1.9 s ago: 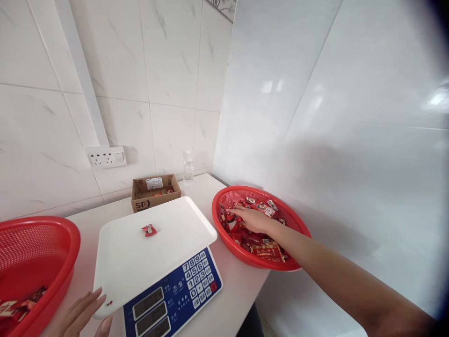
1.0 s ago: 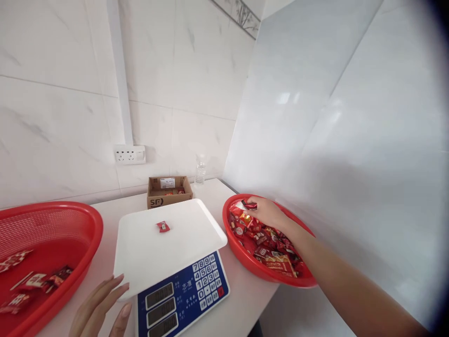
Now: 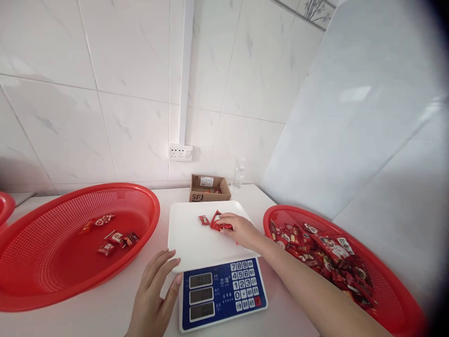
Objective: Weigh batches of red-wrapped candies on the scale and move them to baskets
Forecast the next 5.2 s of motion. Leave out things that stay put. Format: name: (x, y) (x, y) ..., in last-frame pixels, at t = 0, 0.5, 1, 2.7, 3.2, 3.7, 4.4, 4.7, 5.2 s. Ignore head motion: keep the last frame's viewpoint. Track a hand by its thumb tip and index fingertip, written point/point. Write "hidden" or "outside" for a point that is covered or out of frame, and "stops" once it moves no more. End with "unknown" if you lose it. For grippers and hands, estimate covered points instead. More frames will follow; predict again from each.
long red candy with white label: (225, 227) (208, 227) (203, 235) stops
red candy with round white logo: hidden hidden hidden hidden hidden (293, 226) (211, 224) stops
right hand: (222, 230)/(216, 225) (204, 232)/(204, 228) (206, 231)/(201, 226) (315, 276)/(299, 252) (276, 241)/(274, 235) (288, 227)/(286, 223) (219, 225)/(213, 213) (226, 235)/(220, 220) (225, 241)/(214, 225)

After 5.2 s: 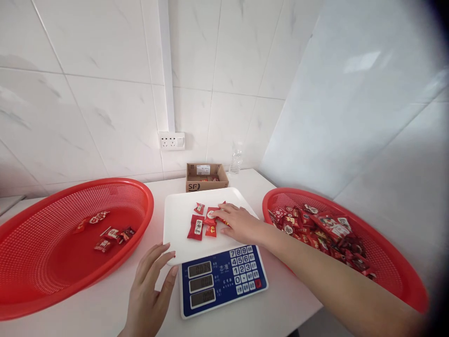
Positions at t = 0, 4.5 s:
left hand: (172, 265)/(174, 254) (136, 245)/(138, 236)

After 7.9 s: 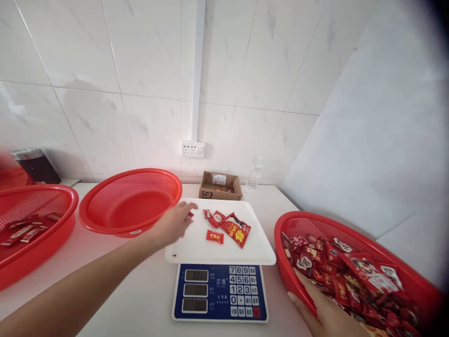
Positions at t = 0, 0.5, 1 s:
long red candy with white label: (190, 214) (119, 208) (119, 208)
red candy with round white logo: (217, 218) (217, 220) (202, 207)
left hand: (188, 215)/(195, 208) (201, 223)/(222, 214) (201, 214)/(200, 207)

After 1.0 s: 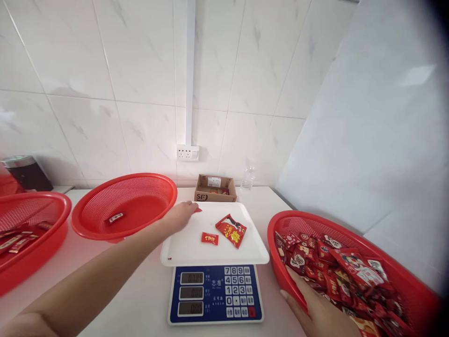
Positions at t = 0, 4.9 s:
left hand: (195, 217)/(195, 210) (155, 244)/(157, 239)
right hand: (289, 287)/(284, 267) (258, 223)/(258, 219)

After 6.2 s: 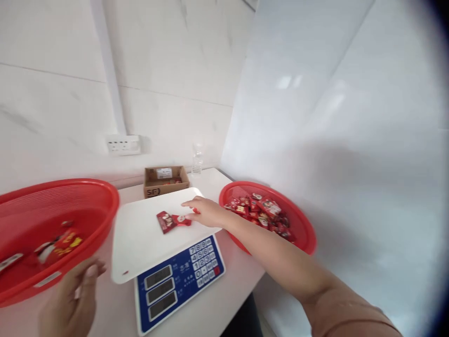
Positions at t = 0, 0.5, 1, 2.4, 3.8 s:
red and white printed snack packet: hidden (262, 202) (228, 187) (170, 205) (173, 214)
right hand: (187, 216)/(182, 205) (258, 204)/(258, 197) (227, 195)/(226, 182) (173, 216)/(170, 204) (253, 220)/(256, 220)

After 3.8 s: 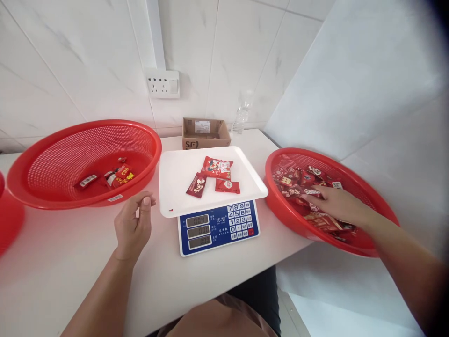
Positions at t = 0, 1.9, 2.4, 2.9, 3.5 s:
dark red candy packet with white print: hidden hidden hidden (291, 195) (238, 170)
right hand: (305, 193)/(306, 193) (297, 202)/(289, 201) (281, 199)/(274, 212) (291, 192)/(289, 195) (235, 173)/(229, 163)

